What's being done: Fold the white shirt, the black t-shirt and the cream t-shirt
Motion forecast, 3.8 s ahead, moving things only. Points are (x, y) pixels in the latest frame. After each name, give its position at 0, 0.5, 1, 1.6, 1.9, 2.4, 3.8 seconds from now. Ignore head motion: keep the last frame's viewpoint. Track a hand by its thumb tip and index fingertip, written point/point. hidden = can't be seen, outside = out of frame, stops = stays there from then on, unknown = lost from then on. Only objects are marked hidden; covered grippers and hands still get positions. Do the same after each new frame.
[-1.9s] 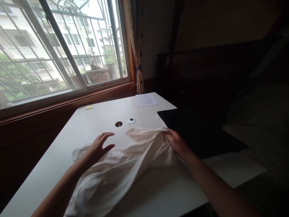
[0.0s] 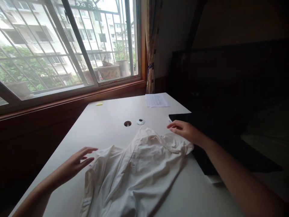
white t-shirt: (135, 170) (134, 171) (130, 149) (139, 160) (135, 166) (135, 167) (140, 155)
left hand: (93, 159)/(98, 153) (96, 145)/(97, 147) unknown
right hand: (171, 129)/(168, 128) (143, 126)/(142, 124) (191, 140)/(187, 141) (142, 134)/(140, 132) (139, 132)/(134, 130) (163, 151)/(161, 148) (143, 116)/(144, 113)

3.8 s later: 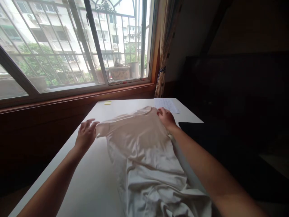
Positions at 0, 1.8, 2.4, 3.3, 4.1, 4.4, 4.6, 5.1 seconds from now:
white t-shirt: (147, 162) (156, 181) (147, 180) (146, 189) (138, 180) (132, 177) (130, 176) (131, 175)
left hand: (97, 129)/(100, 127) (112, 213)/(120, 209) (110, 170)/(114, 168) (108, 200)/(114, 201) (100, 138)/(97, 141) unknown
right hand: (152, 121)/(153, 117) outside/(217, 210) (167, 176)/(161, 162) (187, 185)/(183, 184) (156, 133)/(159, 135) (156, 131)/(159, 130) (158, 137)/(161, 134) (143, 133)/(146, 132)

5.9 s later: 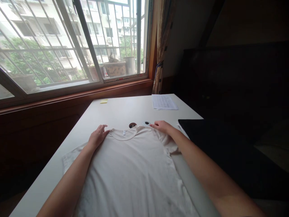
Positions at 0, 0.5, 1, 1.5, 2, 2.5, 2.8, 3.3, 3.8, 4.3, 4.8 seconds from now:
left hand: (108, 131)/(107, 127) (109, 130)/(109, 127) (122, 138)/(123, 131) (118, 130)/(117, 130) (117, 129)/(117, 129) (116, 127)/(115, 127) (114, 127)/(114, 124) (146, 137)/(148, 132) (147, 134)/(147, 126) (147, 133)/(147, 126) (156, 137)/(156, 129)
right hand: (150, 126)/(155, 128) (161, 128)/(161, 127) (135, 140)/(132, 132) (135, 128)/(137, 125) (137, 125)/(138, 126) (136, 125)/(137, 124) (144, 121)/(144, 122) (165, 133)/(168, 132) (173, 131)/(169, 129) (159, 141)/(159, 132) (169, 138)/(167, 131)

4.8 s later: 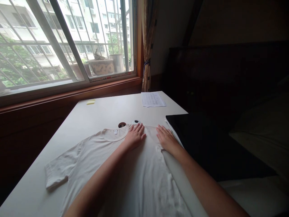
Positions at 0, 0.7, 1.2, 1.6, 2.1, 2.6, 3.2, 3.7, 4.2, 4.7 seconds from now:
left hand: (145, 135)/(145, 127) (145, 134)/(144, 126) (145, 134)/(144, 126) (145, 134)/(146, 126) (146, 131)/(147, 125) (140, 126)/(140, 126) (142, 136)/(141, 124) (137, 139)/(140, 128) (144, 127)/(142, 119) (145, 123)/(145, 117)
right hand: (158, 134)/(156, 128) (164, 135)/(163, 132) (168, 140)/(163, 133) (167, 133)/(165, 123) (165, 132)/(164, 124) (160, 132)/(150, 127) (156, 137)/(156, 138) (160, 152)/(159, 150) (160, 151)/(160, 150) (168, 152)/(164, 152)

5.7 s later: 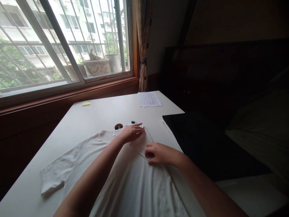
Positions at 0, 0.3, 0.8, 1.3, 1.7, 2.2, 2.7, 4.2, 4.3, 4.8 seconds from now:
white t-shirt: (123, 175) (123, 175) (123, 175) (123, 175) (124, 177) (124, 176) (124, 175) (117, 179) stops
left hand: (141, 133)/(145, 133) (142, 134)/(146, 130) (145, 134)/(149, 128) (149, 135)/(149, 127) (149, 142)/(151, 134) (150, 138)/(149, 128) (148, 134)/(149, 125) (50, 169)/(44, 170) (51, 168)/(45, 170) (45, 166)/(36, 157)
right hand: (151, 164)/(148, 160) (153, 161)/(151, 163) (153, 144)/(154, 146) (158, 153)/(162, 152) (161, 152)/(162, 152) (161, 152)/(162, 152) (148, 152)/(150, 151) (144, 158)/(146, 160) (144, 157)/(146, 160) (122, 167)/(123, 168)

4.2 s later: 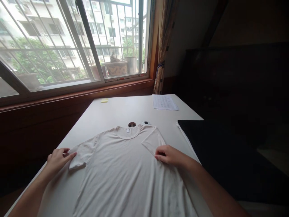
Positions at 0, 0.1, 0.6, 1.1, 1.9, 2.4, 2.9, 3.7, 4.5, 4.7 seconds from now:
white t-shirt: (129, 172) (129, 172) (128, 173) (125, 179) (125, 174) (128, 173) (128, 172) stops
left hand: (75, 151)/(70, 151) (76, 150)/(71, 151) (74, 147)/(68, 139) (72, 145)/(66, 138) (85, 168)/(91, 156) (85, 165)/(89, 158) (86, 165)/(89, 166) (85, 165)/(91, 155) (89, 175)/(97, 160) (85, 175)/(95, 166)
right hand: (156, 157)/(158, 160) (156, 157)/(158, 160) (136, 161)/(136, 163) (87, 178)/(85, 170) (105, 140)/(107, 131) (104, 135)/(103, 128) (98, 137)/(98, 131) (110, 153)/(105, 138) (95, 146)/(95, 138) (96, 144)/(95, 136)

